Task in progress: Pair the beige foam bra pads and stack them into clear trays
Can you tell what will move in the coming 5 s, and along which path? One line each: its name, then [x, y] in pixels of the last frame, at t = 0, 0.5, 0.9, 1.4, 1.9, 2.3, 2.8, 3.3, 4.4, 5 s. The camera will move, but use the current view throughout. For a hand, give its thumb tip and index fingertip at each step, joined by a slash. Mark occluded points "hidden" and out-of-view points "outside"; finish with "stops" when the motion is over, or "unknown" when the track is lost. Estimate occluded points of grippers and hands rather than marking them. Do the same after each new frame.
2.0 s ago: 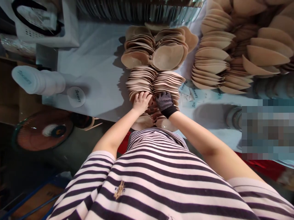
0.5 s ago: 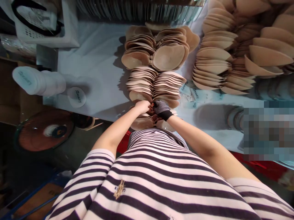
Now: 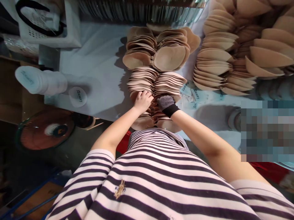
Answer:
beige foam bra pad: [137, 97] [138, 100] [139, 108] [138, 109] hidden hidden hidden hidden hidden hidden
beige foam bra pad: [169, 101] [169, 104] [170, 110] [169, 112] hidden hidden hidden hidden hidden hidden
beige foam bra pad: hidden hidden hidden [138, 96] [137, 97] [137, 102] [137, 105] [137, 105] hidden hidden
beige foam bra pad: hidden hidden hidden [167, 99] [168, 100] [168, 104] [169, 110] [167, 109] hidden hidden
beige foam bra pad: hidden hidden hidden hidden hidden hidden hidden [138, 94] [137, 94] [138, 101]
beige foam bra pad: hidden hidden hidden hidden hidden hidden hidden [166, 97] [169, 97] [168, 103]
left hand: [150, 102]/[153, 100] [150, 105]/[150, 105] [150, 107]/[151, 108] [151, 106]/[151, 108] [148, 101]/[151, 99] [148, 104]/[149, 105] [148, 105]/[149, 106] [149, 106]/[149, 107] [150, 98]/[152, 98] [150, 104]/[150, 105]

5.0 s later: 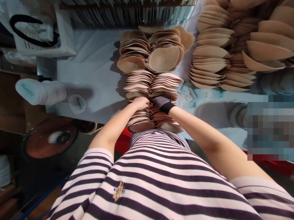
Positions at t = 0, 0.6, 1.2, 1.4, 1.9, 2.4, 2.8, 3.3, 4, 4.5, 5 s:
beige foam bra pad: hidden [136, 96] [136, 96] [135, 96] [137, 102] [137, 104] hidden hidden hidden hidden hidden
beige foam bra pad: hidden [166, 97] [168, 96] [168, 96] [168, 102] [167, 104] hidden hidden hidden hidden hidden
left hand: [148, 107]/[149, 107] [148, 108]/[149, 109] [148, 100]/[150, 96] [146, 101]/[148, 97] [147, 105]/[149, 105] [148, 105]/[149, 106] [148, 107]/[147, 104] [148, 101]/[149, 101] [149, 103]/[149, 104] [147, 94]/[149, 93] [147, 99]/[148, 100]
right hand: [150, 104]/[152, 103] [151, 106]/[151, 106] [155, 95]/[155, 93] [155, 96]/[156, 95] [153, 100]/[153, 100] [151, 104]/[152, 103] [153, 101]/[155, 101] [152, 101]/[152, 100] [152, 101]/[153, 100] [155, 90]/[154, 90] [151, 97]/[151, 97]

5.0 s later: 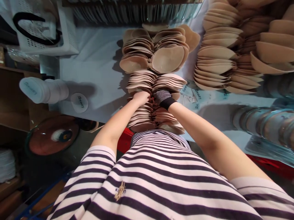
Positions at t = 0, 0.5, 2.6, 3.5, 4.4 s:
beige foam bra pad: [170, 98] [170, 105] hidden hidden hidden
left hand: [149, 99]/[149, 100] [149, 99]/[150, 101] [147, 100]/[147, 97] [147, 90]/[147, 92] [150, 100]/[151, 100]
right hand: [152, 97]/[153, 97] [154, 96]/[153, 96] [154, 92]/[154, 91] [154, 88]/[154, 88] [151, 99]/[153, 98]

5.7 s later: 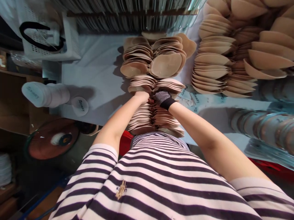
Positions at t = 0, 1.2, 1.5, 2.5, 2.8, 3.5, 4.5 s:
left hand: [149, 101]/[147, 101] [152, 97]/[152, 99] [149, 100]/[150, 101] [149, 101]/[150, 102] [150, 101]/[149, 104] [149, 101]/[151, 102] [149, 95]/[151, 94]

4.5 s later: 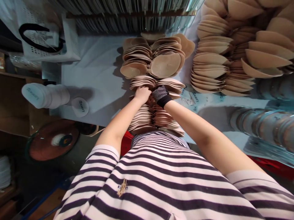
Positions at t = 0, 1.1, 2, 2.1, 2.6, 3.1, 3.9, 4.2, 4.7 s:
beige foam bra pad: hidden hidden [141, 88] [141, 88] [141, 89] [141, 95] [142, 97] stops
beige foam bra pad: hidden hidden [173, 88] [173, 88] [175, 88] [174, 92] [172, 100] [171, 100] hidden
left hand: [149, 95]/[151, 94] [150, 100]/[152, 100] [153, 90]/[157, 86] [153, 89]/[157, 86] [153, 90]/[156, 89] [152, 97]/[152, 98] stops
right hand: [152, 94]/[155, 93] [155, 98]/[154, 99] [161, 88]/[160, 87] [161, 87]/[160, 86] [162, 87]/[162, 87] [156, 90]/[156, 89] [157, 96]/[156, 97] [156, 97]/[156, 97] unknown

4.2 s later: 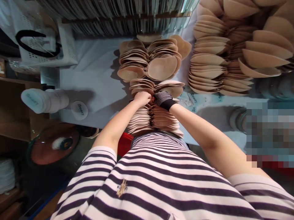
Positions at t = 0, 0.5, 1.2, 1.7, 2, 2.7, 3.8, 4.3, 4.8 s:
beige foam bra pad: hidden hidden hidden [172, 92] [172, 95] [169, 100] hidden hidden hidden
beige foam bra pad: hidden hidden hidden hidden hidden hidden [140, 91] [140, 97] [141, 99]
beige foam bra pad: hidden hidden hidden hidden hidden hidden [172, 90] [173, 96] [172, 98]
left hand: [150, 99]/[151, 100] [149, 100]/[150, 101] [151, 103]/[150, 101] [152, 96]/[154, 93] [153, 98]/[153, 99] [149, 99]/[150, 100] [152, 92]/[154, 89] [152, 96]/[153, 96] [153, 96]/[154, 97]

